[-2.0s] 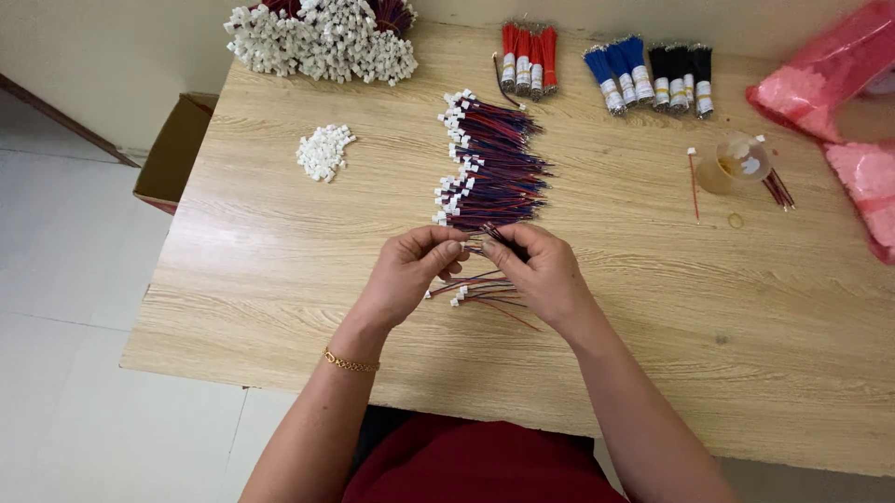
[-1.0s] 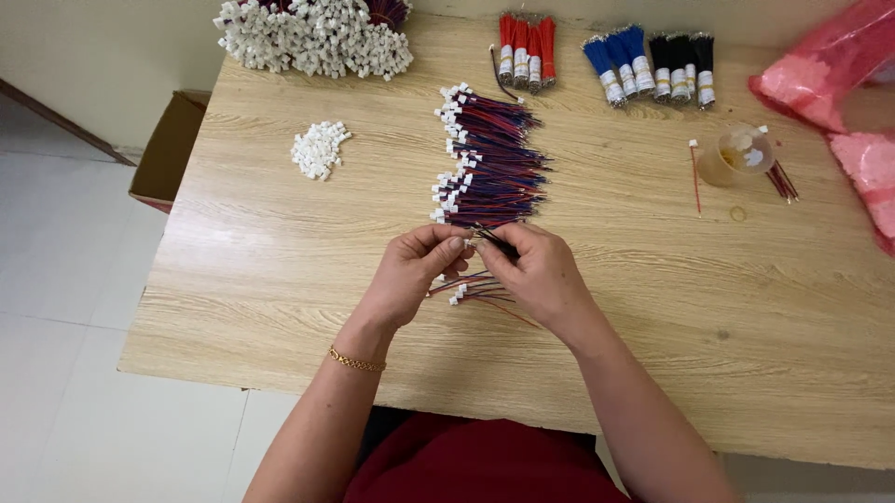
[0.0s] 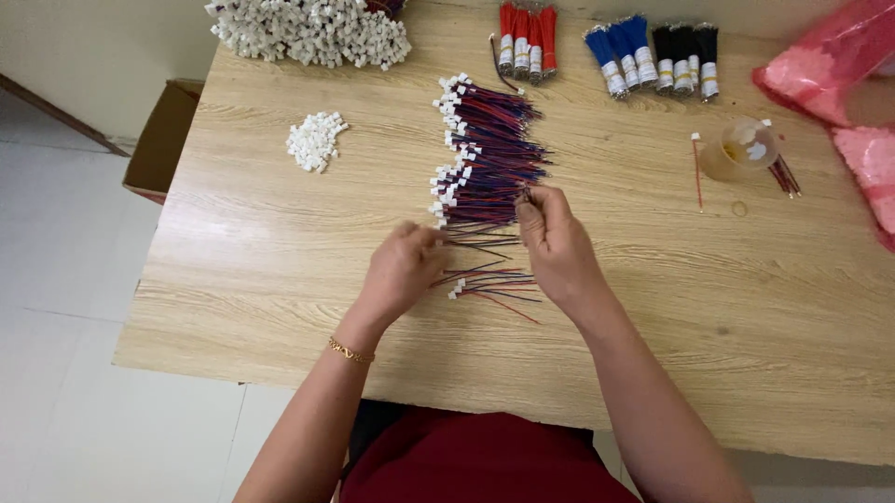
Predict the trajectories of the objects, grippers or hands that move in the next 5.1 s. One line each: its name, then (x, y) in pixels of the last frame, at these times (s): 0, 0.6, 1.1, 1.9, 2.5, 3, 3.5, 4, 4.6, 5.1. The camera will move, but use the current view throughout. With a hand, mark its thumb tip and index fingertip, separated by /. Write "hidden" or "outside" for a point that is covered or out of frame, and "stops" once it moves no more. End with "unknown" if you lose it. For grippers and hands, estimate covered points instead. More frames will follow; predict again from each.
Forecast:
small bunch of black wires: (527, 198) (486, 235) (495, 232) (495, 233) (492, 229) (513, 203) (491, 225) (488, 228) (492, 226) (505, 233)
wire lead with white connector: (464, 271) (464, 271) (464, 271) (464, 271) (464, 271) (464, 271) (456, 276) (451, 246) (466, 235) (472, 235)
left hand: (451, 259)/(447, 238) (455, 251)/(461, 237) (466, 244)/(468, 237) (458, 239)/(469, 230) (469, 240)/(474, 224) (433, 281)/(434, 254) (421, 287)/(424, 273) (440, 256)/(441, 243) (459, 232)/(463, 228) (461, 229)/(469, 220)
right hand: (526, 205)/(520, 208) (481, 244)/(481, 237) (483, 245)/(481, 238) (481, 244)/(484, 241) (485, 240)/(484, 235) (510, 210)/(508, 217) (492, 234)/(489, 234) (488, 238)/(489, 231) stops

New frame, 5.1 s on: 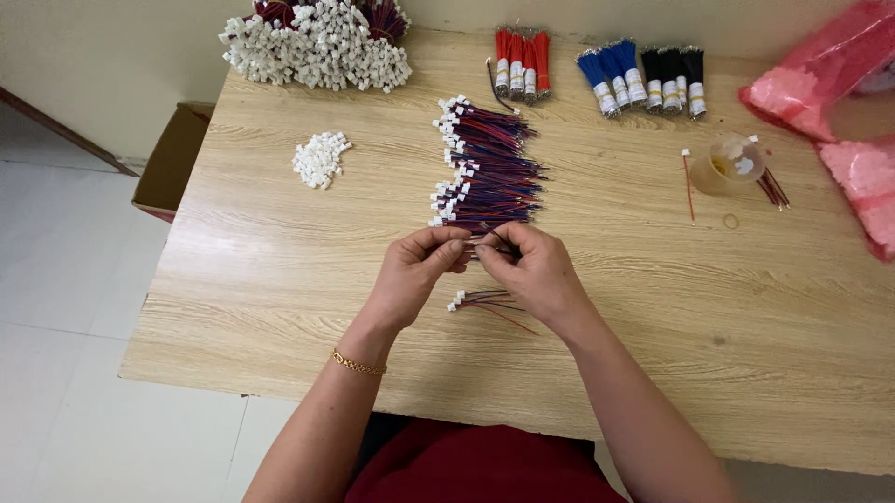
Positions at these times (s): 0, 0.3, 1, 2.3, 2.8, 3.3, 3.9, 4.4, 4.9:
small bunch of black wires: (501, 246) (500, 240) (498, 247) (519, 226) (490, 245) (488, 252) (496, 241) (493, 245) (491, 248)
wire lead with white connector: hidden hidden hidden (481, 297) (472, 270) (471, 253) stops
left hand: (458, 243)/(466, 233) (460, 243)/(467, 237) (456, 246)/(462, 226) (469, 300)/(465, 290) (464, 280)/(471, 272) (472, 254)/(469, 243) (458, 245)/(463, 232) stops
right hand: (479, 251)/(482, 246) (478, 248)/(477, 239) (480, 247)/(483, 243) (511, 228)/(509, 238) (489, 252)/(488, 244) (479, 257)/(474, 251) (486, 242)/(488, 235) (481, 248)/(488, 241) (481, 252)/(483, 247)

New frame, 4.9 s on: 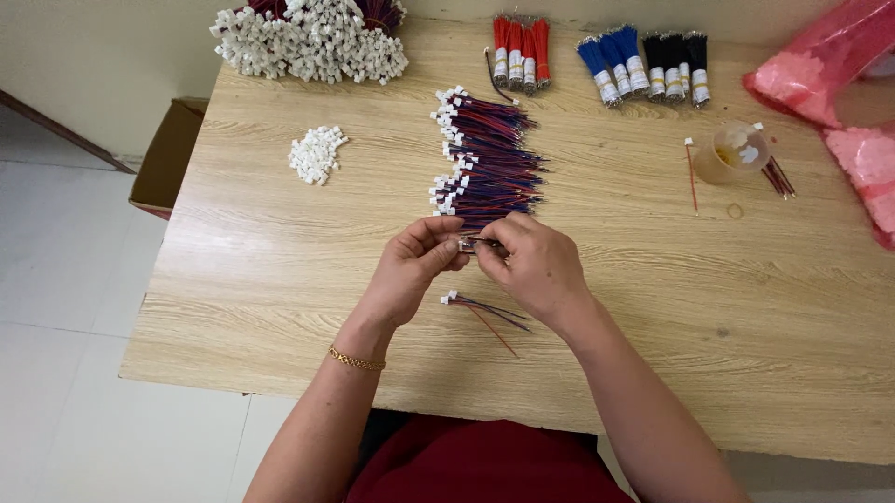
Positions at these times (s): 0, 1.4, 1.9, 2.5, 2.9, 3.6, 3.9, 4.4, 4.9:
small bunch of black wires: (491, 243) (511, 218) (493, 245) (491, 246) (501, 239) (499, 243) (495, 242) (513, 213) (493, 238)
wire lead with white connector: (481, 314) (481, 314) (484, 307) (467, 254) (466, 246) (471, 246) (472, 245) (475, 251) hidden
left hand: (455, 243)/(459, 222) (455, 276)/(460, 251) (458, 302)/(458, 291) (465, 251)/(465, 242) (458, 245)/(465, 233) (461, 246)/(467, 235) (464, 246)/(470, 235) (448, 240)/(451, 221) (443, 305)/(442, 299)
right hand: (481, 247)/(482, 241) (505, 223)/(507, 214) (490, 251)/(487, 247) (482, 253)/(480, 249) (484, 248)/(487, 245) (482, 249)/(487, 248) (478, 245)/(481, 244) (505, 221)/(496, 221) (488, 240)/(489, 240)

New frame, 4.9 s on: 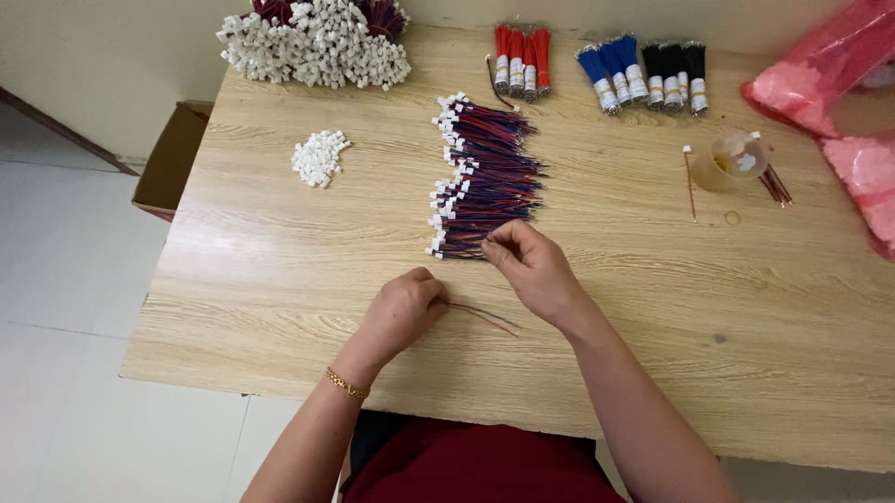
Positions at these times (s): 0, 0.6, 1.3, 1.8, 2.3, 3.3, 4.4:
red wire with white connector: (689, 182) (689, 182) (689, 182) (689, 182) (689, 182) (728, 159) (534, 258)
wire lead with white connector: (475, 310) (463, 255) (464, 247) (466, 248) (471, 248) hidden hidden
left hand: (443, 307)/(442, 302) (458, 249)/(454, 232) (454, 247)/(463, 233) (453, 251)/(461, 237) (462, 252)/(470, 239) (446, 236)/(456, 219) (490, 227)/(497, 218)
right hand: (488, 243)/(489, 243) (482, 256)/(479, 247) (476, 253)/(479, 245) (479, 254)/(479, 250) (475, 252)/(478, 251) (696, 188)/(716, 194) (561, 247)/(558, 244)

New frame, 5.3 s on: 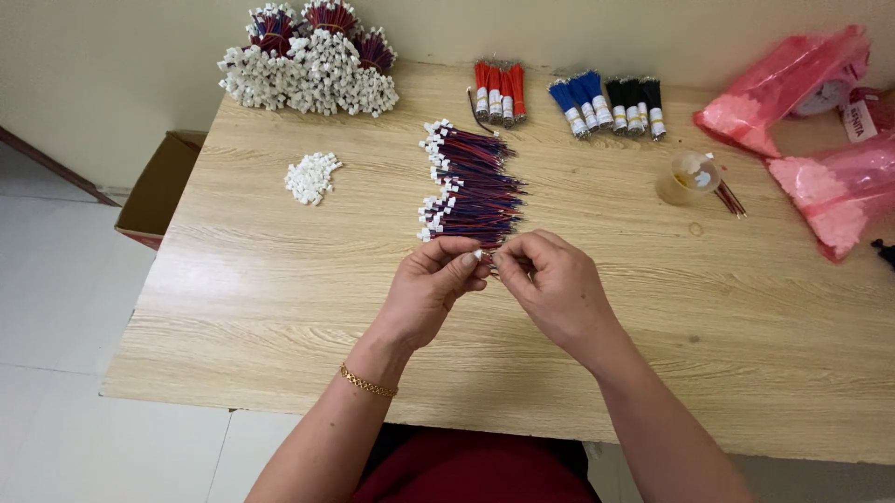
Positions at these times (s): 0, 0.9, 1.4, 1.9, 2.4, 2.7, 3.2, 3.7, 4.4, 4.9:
pile of red and blue wires with white connectors: (471, 191) (471, 191) (471, 191) (471, 191) (471, 191) (471, 191) (471, 191) (471, 191) (471, 191) (464, 237)
red wire with white connector: (488, 261) (486, 254) (479, 249) (486, 254) (478, 253) (413, 253) (552, 150) (542, 165) hidden hidden
left hand: (472, 256)/(475, 246) (467, 259)/(473, 248) (461, 257)/(467, 246) (470, 261)/(475, 252) (454, 267)/(457, 257) (386, 283)/(389, 275) (285, 336)/(275, 317) unknown
right hand: (500, 257)/(499, 259) (495, 260)/(502, 265) (486, 258)/(494, 261) (490, 257)/(495, 262) (474, 259)/(475, 261) (403, 271)/(409, 273) (551, 163)/(553, 164) (542, 165)/(549, 171) (471, 186)/(469, 173) (446, 182)/(459, 162)

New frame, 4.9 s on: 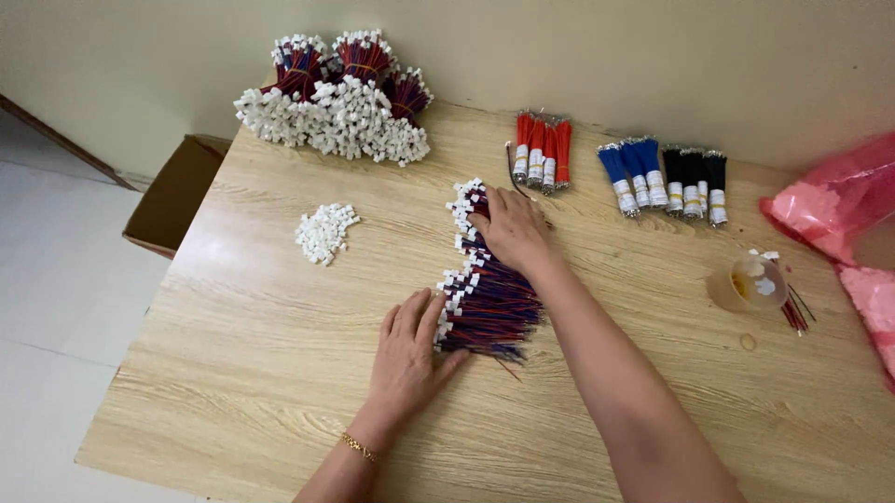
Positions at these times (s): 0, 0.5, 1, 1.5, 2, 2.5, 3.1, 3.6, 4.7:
pile of red and blue wires with white connectors: (487, 284) (477, 251) (478, 270) (489, 269) (496, 263) (500, 242) (489, 235) stops
heap of small white connectors: (324, 232) (324, 232) (324, 232) (324, 232) (324, 232) (324, 232) (318, 163) (329, 202) (340, 293)
left hand: (467, 353)/(443, 295) (459, 290)/(432, 221) (446, 336)/(422, 292) (495, 272)/(449, 211) (482, 319)/(471, 209) (490, 289)/(491, 206) (365, 182)/(349, 144) (363, 197)/(362, 192) (372, 202)/(373, 198)
right hand: (471, 214)/(487, 188) (487, 232)/(495, 208) (523, 245)/(519, 219) (495, 335)/(493, 288) (543, 300)/(539, 283) (527, 257)/(538, 237) (479, 303)/(478, 282) (503, 304)/(501, 292) (541, 293)/(543, 281)

